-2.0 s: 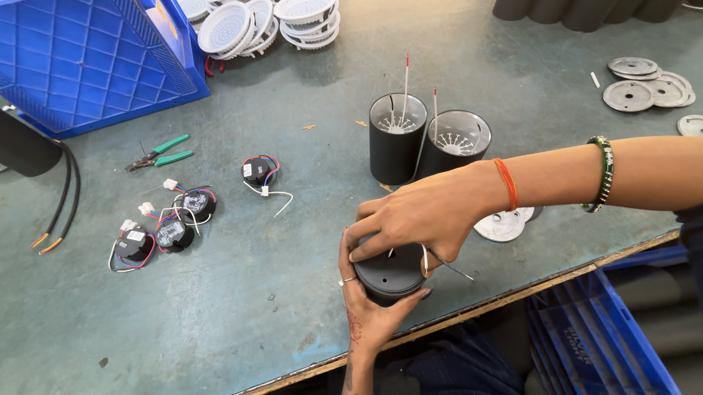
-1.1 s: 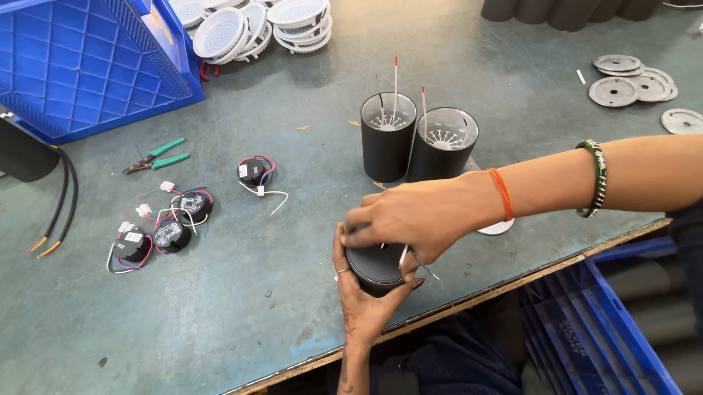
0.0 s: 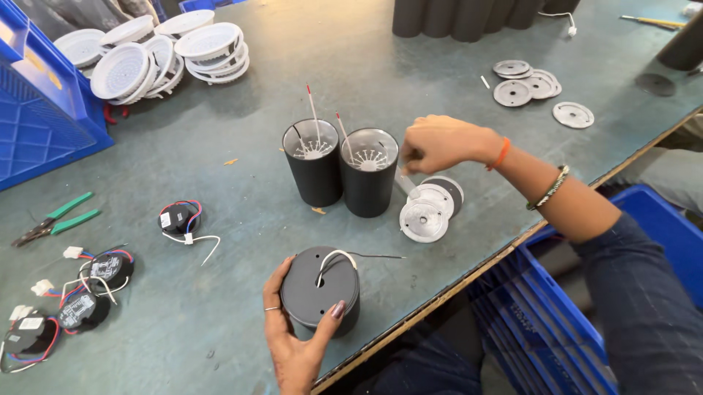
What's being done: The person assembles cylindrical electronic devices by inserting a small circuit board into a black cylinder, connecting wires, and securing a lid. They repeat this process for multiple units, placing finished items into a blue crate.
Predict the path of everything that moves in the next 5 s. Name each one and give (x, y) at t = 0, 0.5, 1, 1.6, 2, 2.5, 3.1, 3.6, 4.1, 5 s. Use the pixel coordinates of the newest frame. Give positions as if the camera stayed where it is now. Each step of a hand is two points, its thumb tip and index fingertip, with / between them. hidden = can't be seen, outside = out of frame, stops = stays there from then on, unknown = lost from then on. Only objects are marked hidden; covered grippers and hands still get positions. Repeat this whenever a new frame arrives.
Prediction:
black cylindrical housing: (324, 304) (326, 297) (326, 295) (332, 293) (332, 292) (331, 295) (335, 290) (331, 293) (347, 279) (357, 272)
round black lid: (320, 285) (320, 282) (323, 280) (329, 273) (327, 274) (327, 278) (330, 276) (329, 277) (344, 262) (353, 255)
clear plastic bar tool: (405, 183) (406, 159) (403, 129) (292, 257) (314, 273) (327, 266) (332, 275) (324, 264) (349, 252) (355, 242)
left hand: (340, 306)/(289, 261) (324, 308)/(290, 259) (357, 306)/(281, 260) (350, 303)/(308, 252) (351, 305)/(303, 243) (358, 306)/(303, 245) (357, 311)/(283, 256) (362, 309)/(296, 247) (390, 263)/(306, 262) (395, 270)/(314, 264)
right hand: (407, 177)/(415, 169) (397, 165)/(391, 145) (421, 141)/(400, 145) (306, 255)/(281, 255) (333, 272)/(305, 271) (335, 285)/(297, 271) (350, 269)/(302, 283) (317, 286)/(347, 252) (322, 261)/(368, 243) (336, 253)/(375, 230)

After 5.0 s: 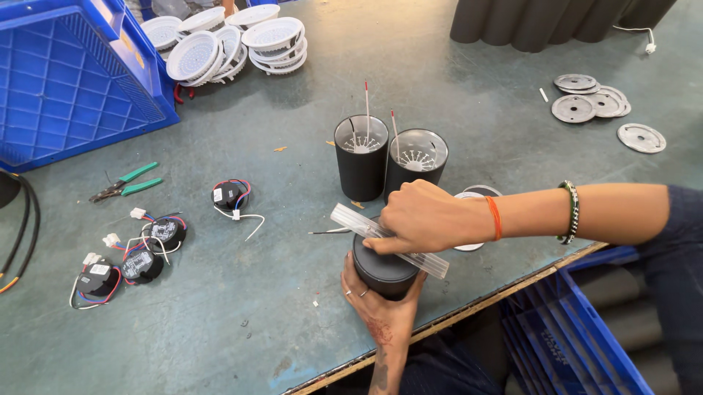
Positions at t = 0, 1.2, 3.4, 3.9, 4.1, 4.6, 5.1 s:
black cylindrical housing: (388, 270) (386, 274) (630, 324) outside outside hidden hidden
round black lid: (387, 252) (386, 256) (696, 309) outside outside hidden hidden
clear plastic bar tool: (390, 240) (378, 239) (416, 241) stops
black cylindrical housing: (415, 163) (415, 163) (415, 163) (415, 163) (415, 163) (415, 163) (407, 178)
right hand: (372, 247)/(413, 231) (409, 265)/(365, 208) (652, 325)/outside outside (689, 393)/outside (654, 269)/(652, 265) (432, 255)/(438, 224)

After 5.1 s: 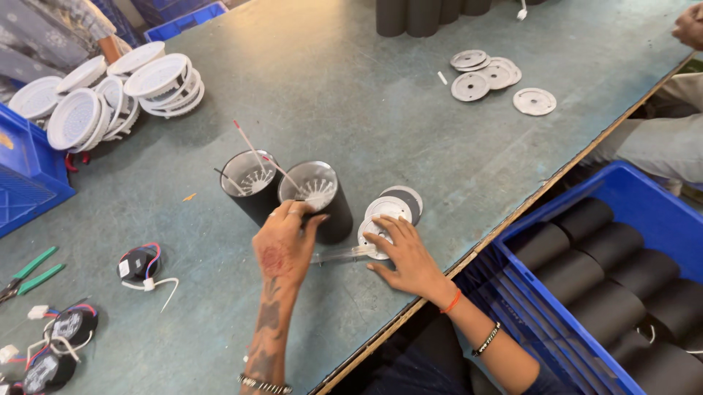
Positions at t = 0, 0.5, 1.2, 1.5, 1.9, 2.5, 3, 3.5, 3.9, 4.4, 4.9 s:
black cylindrical housing: (316, 201) (219, 281) (240, 322) (240, 322) (240, 322) (240, 322) (250, 305) (288, 305) (274, 315) stops
round black driver with wires: outside outside outside (19, 390) (152, 357) (169, 352) (124, 387) outside outside outside outside
round black driver with wires: (49, 370) (49, 370) (49, 370) (62, 357) (188, 375) (208, 373) stops
left hand: (323, 213)/(310, 206) (231, 294)/(212, 288) (79, 332)/(10, 343) (63, 321)/(23, 338) (185, 342)/(152, 324) (190, 338)/(181, 329) outside/(42, 365) (161, 347)/(172, 335) (224, 344)/(238, 331) (247, 358)/(259, 353) (253, 361)/(268, 352)
right hand: (368, 266)/(366, 234) (356, 297)/(339, 277) (357, 266)/(347, 248) (358, 263)/(350, 246) (352, 268)/(342, 254) (273, 346)/(249, 336) (261, 346)/(267, 321) (300, 344)/(308, 322) (286, 328)/(273, 319) (279, 339)/(261, 341) (272, 342)/(260, 343)

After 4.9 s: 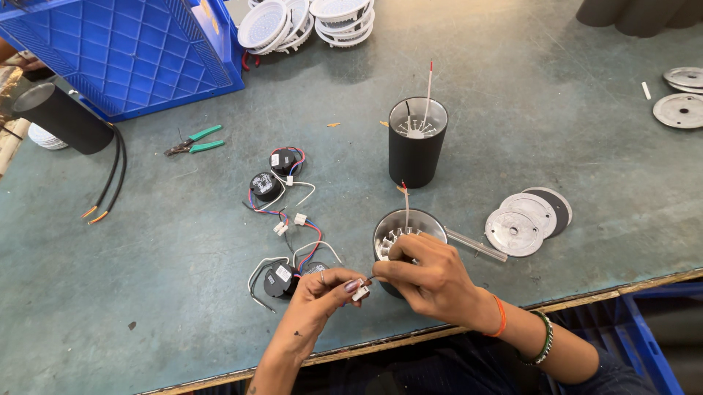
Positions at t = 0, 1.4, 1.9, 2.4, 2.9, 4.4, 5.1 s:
round black driver with wires: (280, 281) (279, 279) (280, 280) (282, 280) (283, 280) (295, 312) (375, 344)
left hand: (354, 285)/(366, 283) (343, 278)/(354, 278) (356, 279)/(365, 284) (358, 274)/(366, 282) (358, 272)/(366, 280) (296, 325)/(304, 276) (364, 354)/(347, 295)
right hand: (384, 276)/(377, 272) (402, 228)/(385, 218) (388, 268)/(382, 259) (396, 269)/(379, 258) (391, 269)/(378, 259) (431, 258)/(424, 247) (397, 379)/(390, 313)

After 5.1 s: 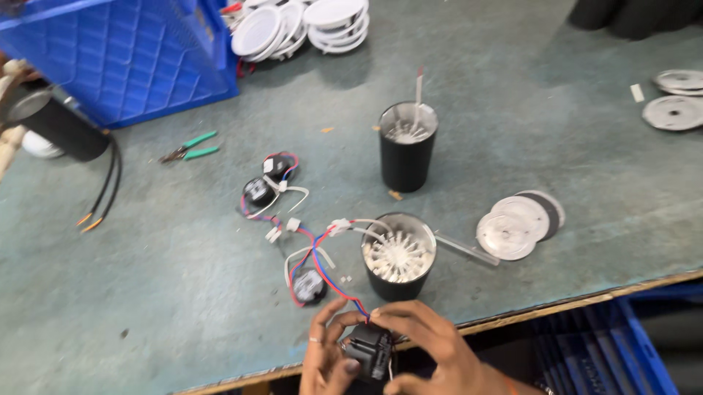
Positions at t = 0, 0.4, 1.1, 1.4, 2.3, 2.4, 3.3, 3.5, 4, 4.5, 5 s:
round black driver with wires: (367, 350) (489, 314) (435, 247) (398, 254) (404, 256) stops
left hand: (358, 360)/(340, 300) (366, 271)/(359, 248) (364, 242)/(369, 234) (357, 245)/(361, 228) (368, 225)/(368, 194) (368, 226)/(376, 204) (370, 242)/(379, 230) (372, 240)/(379, 226) (369, 241)/(378, 226) (372, 247)/(377, 232) (379, 256)/(380, 231)
right hand: (389, 385)/(382, 319) (480, 355)/(490, 270) (428, 274)/(427, 214) (398, 273)/(393, 236) (375, 219)/(366, 205) (385, 221)/(365, 201) (391, 234)/(385, 223) (391, 237)/(385, 227) (401, 236)/(396, 225) (405, 229)/(383, 210) (420, 290)/(404, 274)

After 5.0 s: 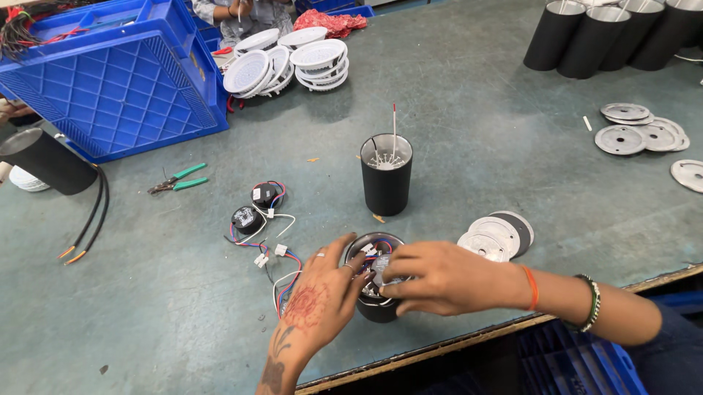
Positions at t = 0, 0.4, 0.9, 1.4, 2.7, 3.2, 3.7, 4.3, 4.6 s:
round black lid with silver underside: (482, 251) (482, 251) (481, 241) (480, 241) (445, 261) (411, 285) (393, 274) (373, 271) (377, 267)
left hand: (364, 276)/(365, 252) (370, 292)/(373, 274) (367, 255)/(377, 248) (398, 258)/(412, 250) (425, 281)/(427, 266) (377, 294)/(366, 252) (394, 277)/(395, 268) (398, 314)/(340, 251) (406, 312)/(360, 257)
right hand: (403, 307)/(388, 292) (401, 267)/(394, 255) (446, 256)/(432, 237) (474, 270)/(456, 229) (482, 273)/(412, 230) (427, 341)/(403, 215) (403, 319)/(387, 201) (396, 304)/(341, 254) (409, 295)/(349, 257)

